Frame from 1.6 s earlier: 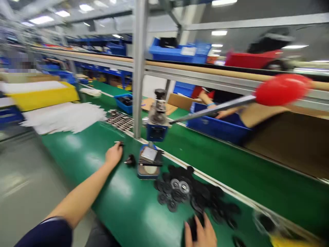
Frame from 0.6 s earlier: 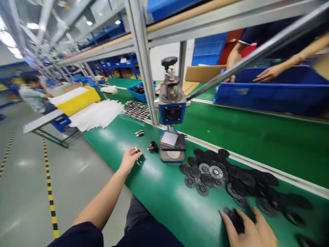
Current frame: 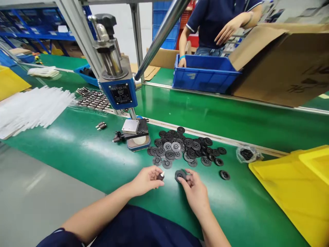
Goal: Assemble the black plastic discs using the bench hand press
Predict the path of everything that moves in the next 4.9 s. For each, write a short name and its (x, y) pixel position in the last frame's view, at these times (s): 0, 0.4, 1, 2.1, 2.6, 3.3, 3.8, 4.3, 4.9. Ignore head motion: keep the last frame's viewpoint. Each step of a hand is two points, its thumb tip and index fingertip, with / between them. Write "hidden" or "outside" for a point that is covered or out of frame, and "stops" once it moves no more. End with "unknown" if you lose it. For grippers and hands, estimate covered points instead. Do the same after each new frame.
flat black plastic disc: (180, 176) (174, 172) (169, 176) hidden hidden (164, 174) (164, 175) (164, 174) (162, 172)
black plastic disc with raised hub: hidden hidden hidden hidden hidden (220, 160) (223, 167) (196, 176) (193, 174)
left hand: (164, 185)/(162, 176) (168, 186)/(167, 180) (168, 182)/(167, 182) unknown
right hand: (180, 177)/(184, 170) (178, 174)/(177, 168) (172, 180)/(170, 175) unknown

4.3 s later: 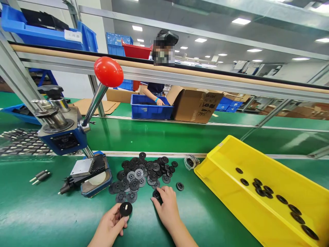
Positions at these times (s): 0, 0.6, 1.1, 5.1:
flat black plastic disc: (125, 209) (123, 207) (123, 210) (74, 161)
black plastic disc with raised hub: (157, 196) (155, 195) (140, 202) (75, 158)
left hand: (129, 215)/(129, 212) (127, 214)/(125, 211) (127, 216)/(123, 211) (83, 161)/(78, 155)
right hand: (154, 196)/(157, 189) (150, 197)/(155, 189) (137, 207)/(142, 197) (136, 213)/(132, 208)

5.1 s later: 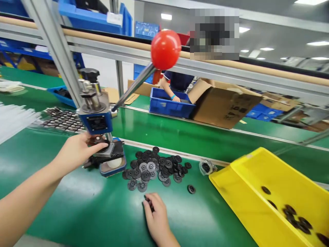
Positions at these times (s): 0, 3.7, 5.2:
press lever with red ball knob: (141, 79) (135, 146) hidden
right hand: (147, 203)/(144, 197) (155, 177)/(149, 170) unknown

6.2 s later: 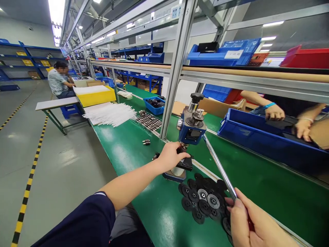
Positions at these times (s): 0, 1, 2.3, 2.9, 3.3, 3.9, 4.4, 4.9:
press lever with red ball knob: (226, 180) (217, 172) (248, 112) stops
small cylindrical rotor with white shaft: hidden hidden (184, 198) (191, 219) (187, 215) (188, 229) (189, 233) (189, 235)
flat black plastic disc: (181, 150) (181, 150) (185, 199) (192, 219) (188, 214) (189, 229) (191, 233) (192, 237)
black plastic disc with raised hub: (182, 148) (182, 148) (186, 200) (193, 220) (189, 214) (194, 229) (195, 234) (196, 238)
left hand: (190, 155)/(182, 153) (189, 155)/(183, 152) (182, 194)/(183, 198) (190, 210)/(189, 218) (185, 202)/(184, 224) (188, 208)/(184, 236) (190, 210)/(187, 240) (192, 215)/(183, 239)
right hand: (239, 201)/(236, 188) (228, 197)/(230, 188) (226, 201)/(239, 175) (189, 223)/(192, 206) (205, 229)/(205, 214) (208, 238)/(203, 232) (209, 246)/(202, 235) outside

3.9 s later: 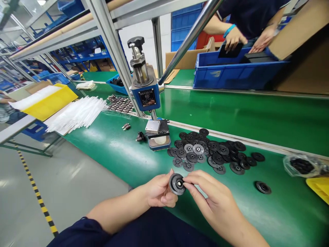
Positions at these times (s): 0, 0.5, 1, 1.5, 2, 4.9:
small cylindrical rotor with white shaft: (176, 184) (177, 187) (178, 188) (179, 188) (180, 191) (165, 161)
flat black plastic disc: (177, 184) (178, 187) (180, 189) (180, 188) (181, 191) (166, 160)
black plastic disc with raised hub: (178, 183) (179, 187) (182, 189) (182, 189) (183, 192) (167, 160)
bunch of black disc-and-rotor assemblies: (140, 137) (140, 137) (140, 137) (140, 137) (140, 137) (160, 151)
left hand: (173, 168)/(173, 191) (173, 169)/(176, 193) (177, 172)/(175, 193) (177, 171)/(174, 191) (175, 175)/(179, 188) (173, 170)/(171, 153)
right hand: (189, 186)/(183, 183) (191, 192)/(182, 187) (192, 195)/(187, 196) (197, 192)/(189, 187) (187, 200)/(181, 183) unknown

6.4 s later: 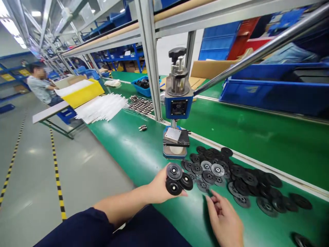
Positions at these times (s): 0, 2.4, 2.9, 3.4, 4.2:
small cylindrical rotor with white shaft: (174, 187) (160, 128) stops
flat black plastic disc: (174, 187) (160, 128) stops
black plastic disc with raised hub: (174, 187) (160, 128) stops
bunch of black disc-and-rotor assemblies: (179, 176) (160, 125) stops
small cylindrical rotors with white shafts: (143, 128) (141, 126) (142, 134) (139, 140) (148, 145)
left hand: (188, 196)/(181, 173) (148, 129)/(146, 126) (147, 139)/(146, 136) (143, 140)/(142, 142) (149, 148)/(147, 148)

